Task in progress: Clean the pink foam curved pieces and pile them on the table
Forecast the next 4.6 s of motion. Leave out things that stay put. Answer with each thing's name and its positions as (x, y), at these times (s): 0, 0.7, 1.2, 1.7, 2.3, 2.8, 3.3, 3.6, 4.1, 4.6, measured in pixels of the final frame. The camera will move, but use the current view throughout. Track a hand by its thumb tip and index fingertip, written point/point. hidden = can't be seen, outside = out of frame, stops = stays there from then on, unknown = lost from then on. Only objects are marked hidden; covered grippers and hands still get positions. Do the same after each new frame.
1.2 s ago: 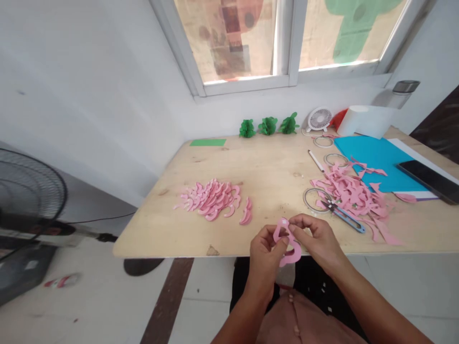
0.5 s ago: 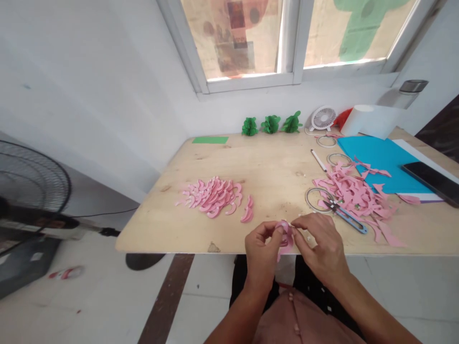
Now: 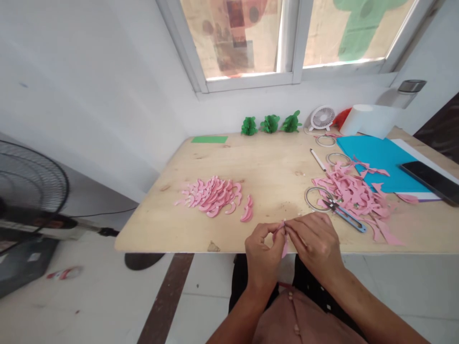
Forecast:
pink curved foam cutout: (285, 238) (283, 239) (283, 240) (283, 241) (284, 240) (285, 241) (287, 244) (290, 247) stops
right hand: (289, 227)/(285, 228) (288, 227)/(284, 229) (288, 226)/(283, 229) (288, 227)/(283, 227) (297, 218)/(295, 222) (292, 225)/(289, 230) (291, 231)/(290, 238) (291, 234)/(290, 241) (289, 236)/(287, 244) (288, 234)/(286, 242)

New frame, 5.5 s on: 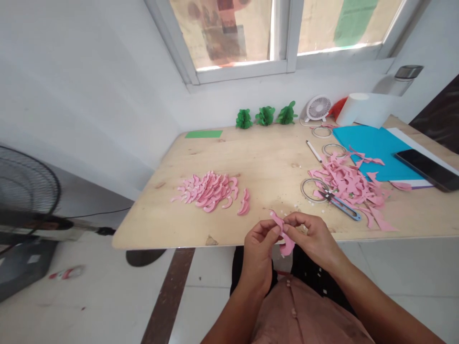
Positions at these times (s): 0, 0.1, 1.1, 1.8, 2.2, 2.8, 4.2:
pink curved foam cutout: (284, 234) (284, 234) (284, 230) (281, 228) (282, 231) (279, 225) (289, 215)
left hand: (280, 227)/(281, 225) (280, 228)/(281, 226) (277, 228)/(279, 235) (270, 225)/(275, 233) (274, 226)/(274, 234) (274, 226)/(275, 229) (284, 242)/(291, 236)
right hand: (283, 226)/(283, 235) (283, 227)/(283, 235) (286, 221)/(284, 231) (285, 232)/(284, 238) (283, 233)/(283, 239) (283, 230)/(284, 238) (292, 224)/(294, 236)

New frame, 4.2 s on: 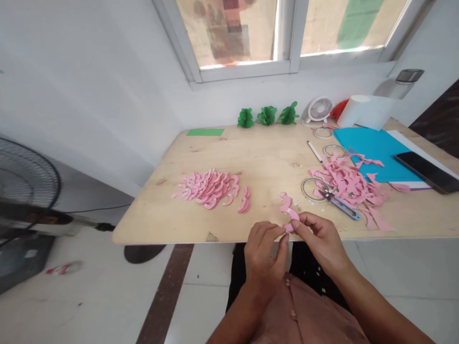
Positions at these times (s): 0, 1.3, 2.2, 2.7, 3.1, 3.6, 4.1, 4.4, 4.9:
left hand: (284, 239)/(291, 233) (279, 214)/(275, 211) (272, 217)/(267, 210) (286, 230)/(282, 224) (281, 228)/(278, 223) (281, 233)/(278, 221) (282, 243)/(297, 235) (278, 237)/(293, 225) (283, 235)/(293, 230)
right hand: (292, 221)/(294, 233) (288, 226)/(288, 236) (294, 228)/(290, 236) (295, 227)/(289, 233) (295, 226)/(288, 230) (296, 225)/(289, 230) (294, 223)/(286, 224) (294, 224)/(288, 231) (293, 223)/(285, 227)

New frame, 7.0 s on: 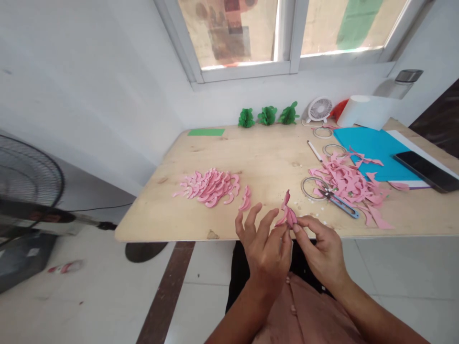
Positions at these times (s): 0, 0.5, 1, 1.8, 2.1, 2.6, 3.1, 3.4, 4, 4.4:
left hand: (283, 228)/(291, 230) (283, 226)/(289, 230) (281, 229)/(288, 232) (281, 230)/(290, 232) (275, 239)/(282, 244) (275, 220)/(281, 227) (282, 220)/(283, 223) (281, 221)/(282, 224) (286, 234)/(285, 219) (283, 231)/(285, 221)
right hand: (295, 226)/(289, 228) (296, 227)/(287, 226) (293, 229)/(287, 231) (292, 227)/(287, 229) (294, 222)/(287, 223) (293, 219)/(288, 217) (286, 222)/(281, 218) (292, 219)/(284, 215) (292, 217)/(288, 221) (292, 220)/(288, 222)

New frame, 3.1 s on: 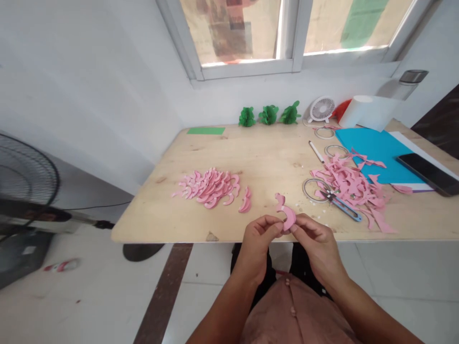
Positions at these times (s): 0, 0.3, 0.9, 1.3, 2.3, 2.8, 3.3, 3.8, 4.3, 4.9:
pink curved foam cutout: (288, 213) (286, 213) (289, 215) (288, 214) (289, 215) (288, 213) (288, 215) (289, 220) (285, 223) (284, 217)
left hand: (284, 224)/(285, 227) (283, 225)/(284, 228) (288, 238)/(287, 223) (286, 236)/(287, 224) (281, 234)/(282, 229) (277, 233)/(279, 225) (275, 228)/(276, 232) (275, 233)/(278, 234) (280, 224)/(282, 227) (278, 226)/(280, 225)
right hand: (289, 225)/(283, 222) (295, 222)/(287, 219) (294, 221)/(290, 224) (295, 224)/(290, 226) (291, 229)/(285, 226) (289, 229)/(285, 224) (287, 231)/(282, 230) (290, 228)/(285, 230) stops

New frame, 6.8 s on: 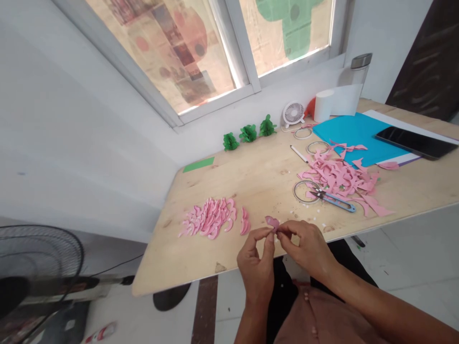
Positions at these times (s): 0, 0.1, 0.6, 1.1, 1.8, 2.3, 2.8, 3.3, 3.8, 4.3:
pink curved foam cutout: (273, 225) (272, 225) (270, 224) (268, 224) (274, 230) (279, 234) (274, 230) (274, 233) (277, 239) (279, 239)
right hand: (280, 233)/(276, 239) (280, 234)/(274, 238) (277, 233)/(275, 238) (278, 233)/(276, 239) (291, 218)/(289, 223) (275, 222)/(274, 230) (277, 229)/(274, 232) (278, 230)/(273, 233) (279, 231)/(275, 236) (281, 233)/(277, 236)

